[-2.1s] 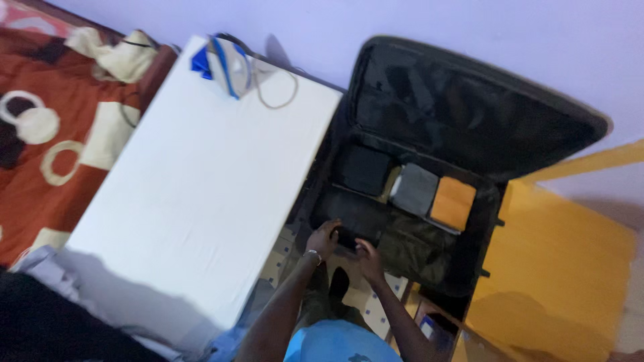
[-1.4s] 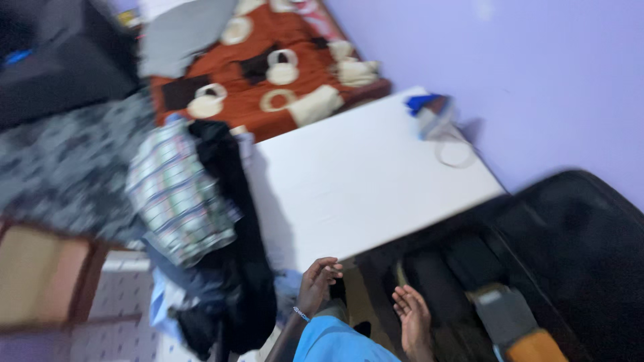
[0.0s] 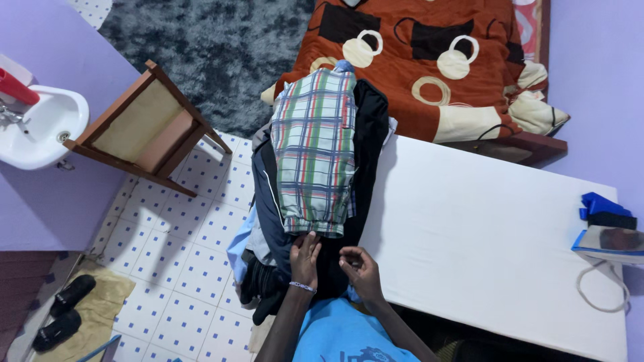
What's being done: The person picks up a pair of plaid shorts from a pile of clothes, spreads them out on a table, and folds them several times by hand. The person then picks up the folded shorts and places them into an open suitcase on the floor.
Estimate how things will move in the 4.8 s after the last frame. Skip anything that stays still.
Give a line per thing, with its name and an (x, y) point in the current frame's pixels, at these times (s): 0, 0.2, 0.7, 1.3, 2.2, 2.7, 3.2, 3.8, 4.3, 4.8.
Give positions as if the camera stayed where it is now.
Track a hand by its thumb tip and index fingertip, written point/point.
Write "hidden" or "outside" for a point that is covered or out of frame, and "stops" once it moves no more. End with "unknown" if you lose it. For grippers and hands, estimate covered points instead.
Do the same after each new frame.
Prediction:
plaid shorts: (314, 153) (314, 153) (317, 157) (328, 165) (339, 190) (365, 232) (473, 300) (608, 265) (491, 251) (488, 250)
left hand: (310, 235)/(308, 233) (314, 236)/(311, 230) (310, 234)/(312, 221) (300, 235)/(311, 224) (280, 243)/(284, 238) (333, 290)/(332, 267) (432, 285)/(430, 266) (547, 263)/(571, 259) (416, 278)/(418, 265) (414, 279)/(406, 267)
right hand: (341, 261)/(343, 252) (340, 245)/(350, 230) (336, 221)/(339, 213) (358, 243)/(352, 224) (409, 243)/(391, 234) (446, 292)/(429, 274) (562, 335)/(551, 320) outside (516, 318)/(518, 316) (500, 325)/(500, 323)

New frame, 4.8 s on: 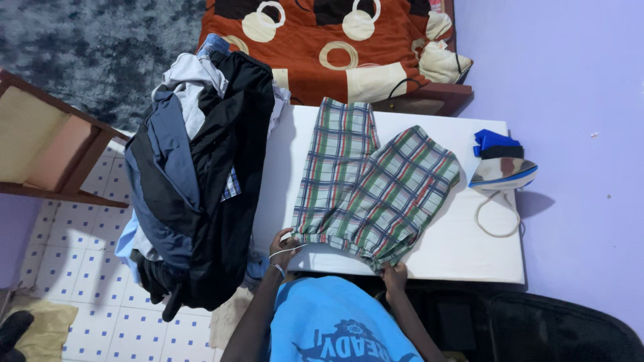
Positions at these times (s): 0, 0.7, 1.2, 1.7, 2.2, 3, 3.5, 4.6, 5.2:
plaid shorts: (364, 191) (354, 182) (354, 183) (363, 178) (368, 172) (360, 172) (359, 175) (365, 180) (366, 174)
left hand: (299, 235)/(293, 226) (294, 239)/(288, 227) (292, 224)/(294, 223) (318, 211)/(320, 205) (327, 193)/(334, 183) (301, 205)/(302, 200) (285, 209)/(282, 203) (296, 218)/(297, 212) (275, 177)/(299, 178)
right hand: (381, 256)/(384, 254) (367, 260)/(368, 250) (394, 256)/(392, 250) (378, 253)/(379, 236) (394, 226)/(400, 219) (398, 233)/(396, 218) (403, 247)/(401, 237) (409, 252)/(411, 250) (465, 230)/(454, 217)

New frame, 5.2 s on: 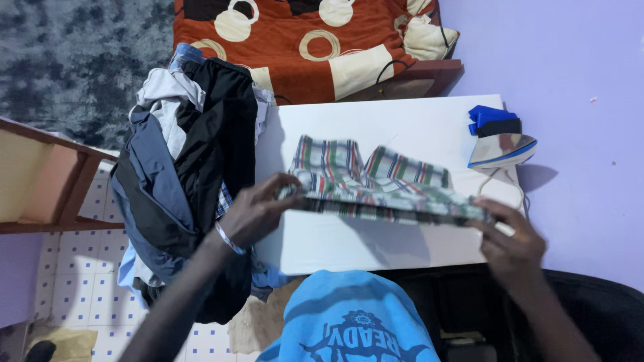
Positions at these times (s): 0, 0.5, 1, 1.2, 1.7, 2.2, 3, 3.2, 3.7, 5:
plaid shorts: (372, 186) (381, 156) (399, 111) (397, 130) (367, 183) (475, 154) (371, 182) (360, 183) (344, 186) (341, 195)
left hand: (277, 200)/(302, 198) (300, 120)/(294, 130) (313, 79)/(310, 69) (301, 130)/(301, 107) (321, 160)/(332, 144) (422, 60)/(435, 43) (292, 154)/(291, 153) (282, 154)/(281, 151) (267, 157)/(267, 141) (265, 251)/(257, 252)
right hand: (484, 234)/(471, 222) (483, 157)/(479, 148) (518, 114)/(527, 105) (512, 143)/(519, 136) (467, 199)/(473, 181) (605, 266)/(634, 251) (308, 243)/(306, 235) (284, 237)/(283, 232) (309, 214)/(304, 214) (408, 270)/(422, 269)

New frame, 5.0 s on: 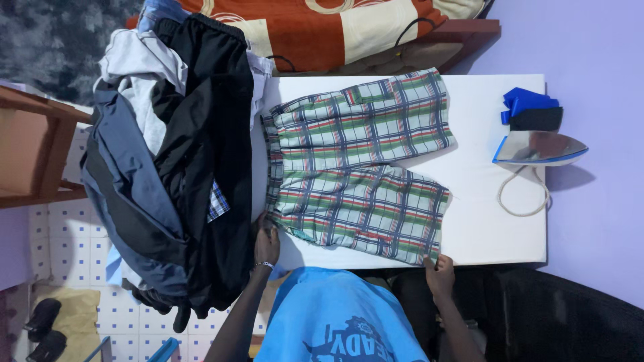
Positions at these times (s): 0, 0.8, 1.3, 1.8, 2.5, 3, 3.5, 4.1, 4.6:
plaid shorts: (357, 169) (363, 174) (357, 169) (359, 143) (358, 116) (356, 119) (353, 123) (355, 126) (366, 183)
left hand: (276, 225)/(267, 226) (282, 232)/(275, 225) (284, 232)/(280, 225) (279, 193)/(275, 195) (269, 122)/(265, 122) (285, 134)/(258, 136) (281, 149)/(271, 147) (274, 151)/(274, 147) (281, 206)/(278, 199)
right hand: (424, 251)/(438, 251) (445, 273)/(443, 268) (468, 248)/(472, 240) (496, 168)/(500, 163) (438, 52)/(442, 46) (422, 88)/(441, 80) (422, 125)/(436, 122) (437, 126)/(437, 123) (451, 202)/(452, 199)

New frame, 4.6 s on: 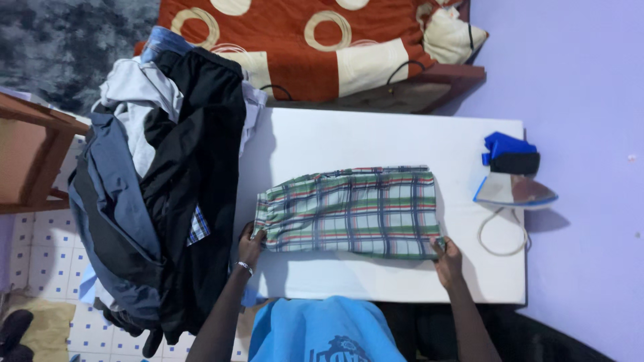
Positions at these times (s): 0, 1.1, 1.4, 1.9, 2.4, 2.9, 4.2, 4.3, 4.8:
plaid shorts: (350, 213) (354, 233) (356, 231) (356, 228) (356, 231) (353, 227) stops
left hand: (265, 229)/(263, 222) (360, 209)/(353, 203) (362, 200)/(355, 200) (352, 189)/(346, 192) (334, 201)/(326, 201) (318, 198)/(310, 189) (308, 207)/(307, 195) (309, 206)/(307, 196) (302, 203)/(298, 205)
right hand: (431, 239)/(433, 235) (376, 211)/(378, 198) (376, 202)/(378, 200) (407, 199)/(412, 196) (423, 197)/(426, 193) (414, 202)/(417, 195) (388, 213)/(398, 194) stops

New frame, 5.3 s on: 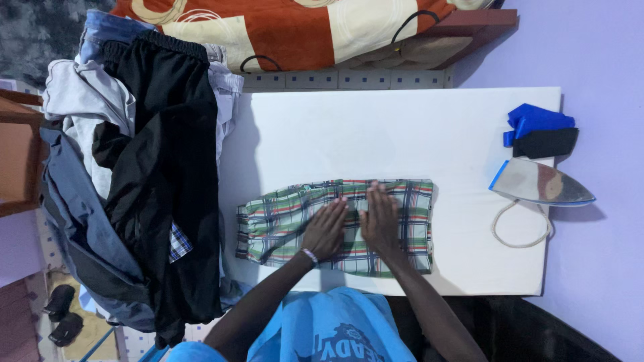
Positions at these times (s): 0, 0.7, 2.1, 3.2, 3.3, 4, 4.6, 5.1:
left hand: (343, 228)/(344, 203) (294, 220)/(284, 194) (396, 220)/(393, 215) (408, 255)/(408, 256) (409, 254)/(409, 256) (420, 251)/(420, 255) (425, 243)/(422, 247) (435, 208)/(428, 213)
right hand: (365, 209)/(374, 188) (394, 199)/(411, 176) (415, 226)/(416, 220) (409, 224)/(407, 227) (421, 213)/(423, 210) (436, 200)/(438, 190) (435, 202)/(432, 190) (438, 193)/(438, 186)

